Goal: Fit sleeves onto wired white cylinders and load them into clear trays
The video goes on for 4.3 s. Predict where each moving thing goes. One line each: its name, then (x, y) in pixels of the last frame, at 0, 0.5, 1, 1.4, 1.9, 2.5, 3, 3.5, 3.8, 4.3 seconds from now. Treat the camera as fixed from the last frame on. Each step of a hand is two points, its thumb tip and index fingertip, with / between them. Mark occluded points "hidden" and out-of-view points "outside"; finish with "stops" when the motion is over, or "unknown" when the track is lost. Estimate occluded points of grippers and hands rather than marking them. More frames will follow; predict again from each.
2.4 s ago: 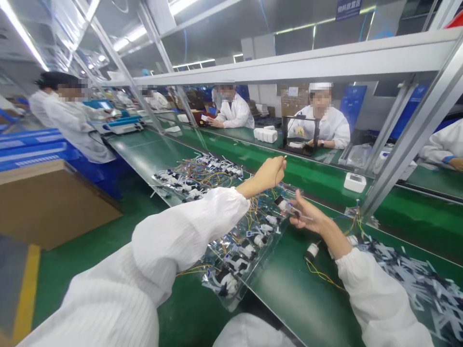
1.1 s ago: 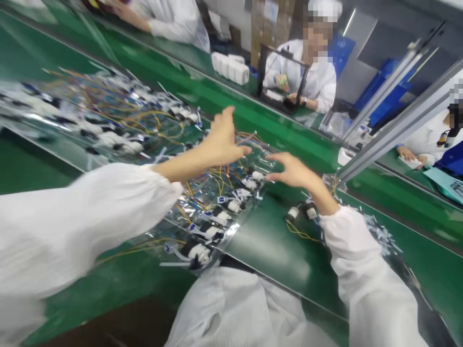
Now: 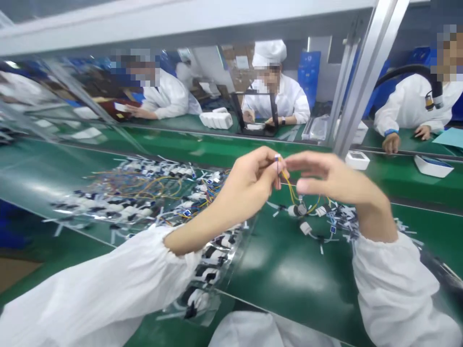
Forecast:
wired white cylinder: (297, 210) (256, 194) (248, 200) (244, 200) (242, 193) (250, 191) hidden hidden hidden hidden
wired white cylinder: (320, 211) (320, 211) (320, 211) (320, 211) (320, 211) (320, 211) (321, 210) (285, 177) (267, 184) (250, 186)
left hand: (284, 164)/(283, 169) (228, 136)/(227, 132) (212, 143)/(210, 143) (216, 159)/(214, 156) (223, 171)/(223, 168) (240, 170)/(232, 152) (317, 190)/(318, 196) (279, 97)/(275, 110) (240, 136)/(240, 142) (233, 165)/(229, 170)
right hand: (292, 190)/(283, 171) (247, 197)/(255, 189) (267, 178)/(256, 192) (246, 202)/(255, 204) (244, 195)/(248, 188) (285, 178)/(283, 136) (337, 187)/(325, 162) (272, 171)/(272, 175) (262, 190)/(259, 183) (240, 190)/(243, 184)

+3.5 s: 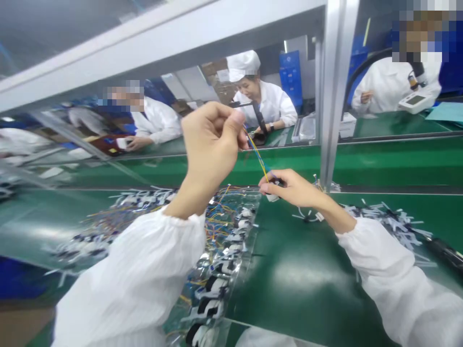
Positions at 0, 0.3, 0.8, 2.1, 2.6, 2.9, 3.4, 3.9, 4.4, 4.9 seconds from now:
wired white cylinder: (273, 191) (260, 197) (245, 200) (251, 204) (251, 204) (251, 204) (251, 204) (251, 204) hidden hidden
wired white cylinder: (318, 216) hidden hidden (273, 189) (261, 183) (239, 188) (251, 191) (250, 192) (253, 195) hidden
left hand: (245, 112)/(245, 126) (223, 154)/(224, 160) (224, 182)/(221, 188) (265, 144)/(266, 153) (234, 145)/(235, 152) (217, 149)/(220, 154) (225, 161)/(227, 161) (228, 180)/(230, 181) (55, 326)/(45, 315) outside/(150, 338)
right hand: (258, 187)/(260, 189) (256, 204)/(253, 197) (236, 207)/(238, 199) (260, 195)/(264, 170) (270, 178)/(272, 168) (251, 181)/(255, 178) (250, 190)/(255, 186) (246, 191)/(247, 187) (246, 171)/(251, 170) (240, 183)/(251, 192)

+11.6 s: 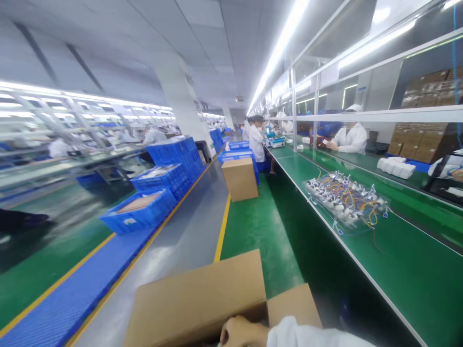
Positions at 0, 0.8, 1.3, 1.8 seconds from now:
clear tray of wired cylinders: hidden hidden (179, 316) (392, 301)

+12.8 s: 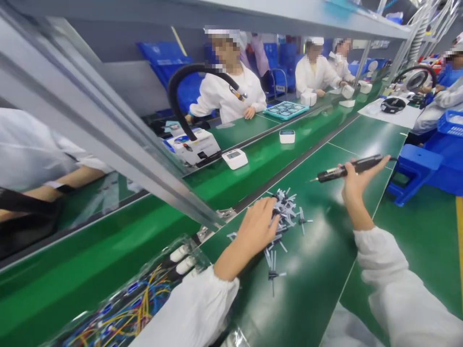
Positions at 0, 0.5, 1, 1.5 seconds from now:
black corded electric tool: (350, 168) (322, 172) (309, 183) (307, 183)
left hand: (275, 216)/(277, 204) (268, 204)/(268, 208) (274, 224)/(273, 229) (274, 226)/(277, 228)
right hand: (344, 159)/(385, 153) (318, 162)/(324, 164) (309, 160)/(310, 169) (305, 160)/(310, 168)

